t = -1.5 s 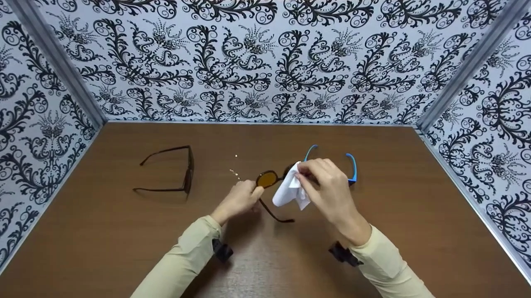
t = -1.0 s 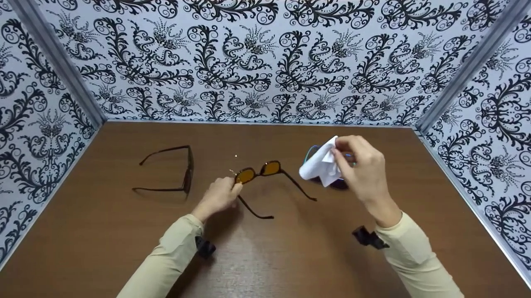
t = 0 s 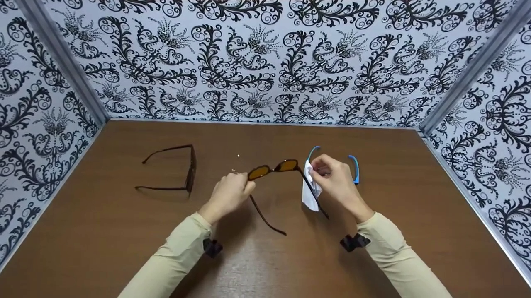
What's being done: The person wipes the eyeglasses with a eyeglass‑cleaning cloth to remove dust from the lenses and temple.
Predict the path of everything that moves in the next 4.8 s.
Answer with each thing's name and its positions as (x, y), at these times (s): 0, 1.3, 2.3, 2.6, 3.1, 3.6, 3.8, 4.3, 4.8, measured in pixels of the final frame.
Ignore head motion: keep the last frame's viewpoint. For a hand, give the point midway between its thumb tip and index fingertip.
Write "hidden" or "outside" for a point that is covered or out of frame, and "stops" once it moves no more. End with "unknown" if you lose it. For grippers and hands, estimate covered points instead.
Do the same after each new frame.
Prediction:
amber-lens sunglasses: (273, 170) (266, 163) (249, 160) (252, 161) (261, 164) (273, 174) stops
white cleaning cloth: (310, 187) (308, 192) (303, 205) (299, 205) (300, 194) (301, 189) (299, 188) (298, 193) (302, 207)
left hand: (249, 188) (244, 181) (230, 179) (233, 180) (241, 183) (250, 191) (252, 193) (253, 194) (251, 189)
right hand: (313, 172) (311, 178) (310, 187) (304, 191) (308, 184) (308, 178) (308, 177) (309, 184) (312, 199)

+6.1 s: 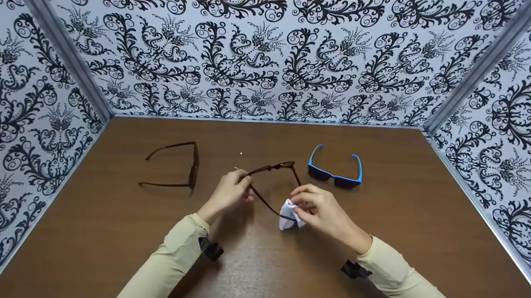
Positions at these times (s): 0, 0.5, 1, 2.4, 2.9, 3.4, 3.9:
amber-lens sunglasses: (271, 168) (280, 173) (273, 177) (269, 172) (267, 170) (278, 178) (279, 187)
white cleaning cloth: (290, 215) (275, 211) (273, 193) (300, 232) (299, 232) (281, 230) (269, 223)
left hand: (254, 183) (261, 186) (270, 190) (248, 191) (247, 190) (255, 196) (263, 203)
right hand: (294, 209) (281, 203) (279, 190) (301, 219) (303, 219) (285, 219) (272, 211)

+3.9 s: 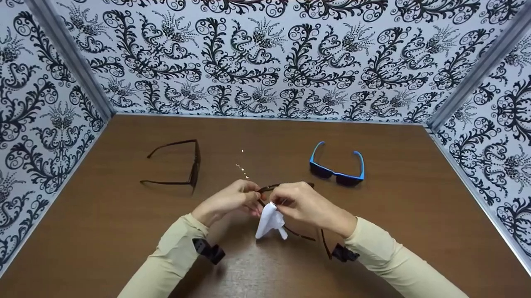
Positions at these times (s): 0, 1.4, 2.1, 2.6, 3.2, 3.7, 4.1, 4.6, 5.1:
amber-lens sunglasses: (280, 185) (271, 174) (243, 146) (252, 144) (259, 177) (251, 175) (251, 170) stops
white cleaning cloth: (270, 221) (301, 216) (320, 199) (321, 201) (326, 205) (328, 204) (333, 201) (344, 188) (358, 167)
left hand: (264, 201) (248, 189) (223, 166) (225, 159) (235, 182) (227, 180) (227, 178) (244, 168) (287, 160)
right hand: (273, 209) (315, 202) (334, 192) (334, 194) (339, 197) (342, 196) (348, 194) (360, 184) (375, 163)

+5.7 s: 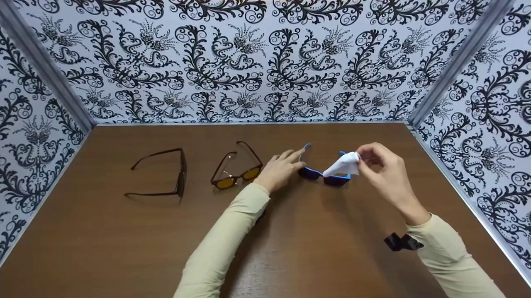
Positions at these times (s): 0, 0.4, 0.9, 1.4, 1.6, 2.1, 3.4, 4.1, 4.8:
blue-framed sunglasses: (323, 175) (320, 173) (316, 177) (318, 162) (313, 156) (307, 149) (288, 165) (287, 171) (292, 172)
white cleaning cloth: (344, 165) (340, 168) (338, 170) (339, 173) (338, 173) (329, 176) (283, 193) (283, 199) (291, 186)
left hand: (299, 171) (300, 174) (305, 180) (293, 174) (285, 171) (281, 175) (273, 195) (275, 205) (279, 204)
right hand: (360, 159) (356, 162) (356, 165) (356, 166) (354, 166) (343, 166) (286, 194) (282, 199) (288, 187)

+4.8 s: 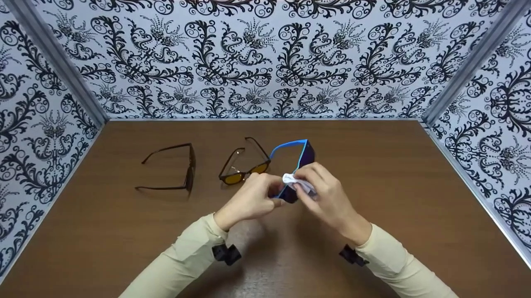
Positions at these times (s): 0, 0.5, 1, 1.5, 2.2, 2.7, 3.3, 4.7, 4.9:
blue-framed sunglasses: (299, 169) (295, 164) (300, 167) (298, 167) (297, 167) (296, 175) (302, 191) (296, 181) (296, 183)
white cleaning cloth: (299, 183) (304, 188) (294, 190) (307, 187) (294, 201) (322, 184) (326, 176) (308, 181) (317, 179)
left hand: (286, 201) (285, 200) (290, 202) (288, 204) (285, 203) (281, 211) (280, 222) (277, 215) (277, 218)
right hand: (295, 184) (300, 190) (294, 191) (304, 189) (294, 202) (321, 181) (321, 169) (307, 182) (315, 173)

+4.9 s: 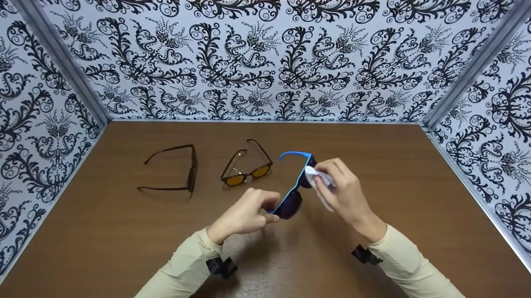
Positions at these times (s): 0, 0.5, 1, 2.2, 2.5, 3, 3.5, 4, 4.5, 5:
blue-framed sunglasses: (298, 185) (300, 183) (299, 192) (301, 199) (299, 193) (298, 190) (296, 181) (296, 161) (294, 162) (282, 162)
white cleaning cloth: (319, 181) (310, 182) (326, 176) (321, 175) (313, 189) (321, 197) (320, 201) (310, 210) (305, 219) (300, 209)
left hand: (278, 219) (280, 219) (278, 224) (278, 230) (277, 226) (278, 223) (275, 216) (279, 191) (262, 175) (259, 185)
right hand: (317, 175) (310, 181) (323, 169) (320, 175) (311, 189) (325, 187) (325, 190) (314, 199) (306, 209) (303, 202)

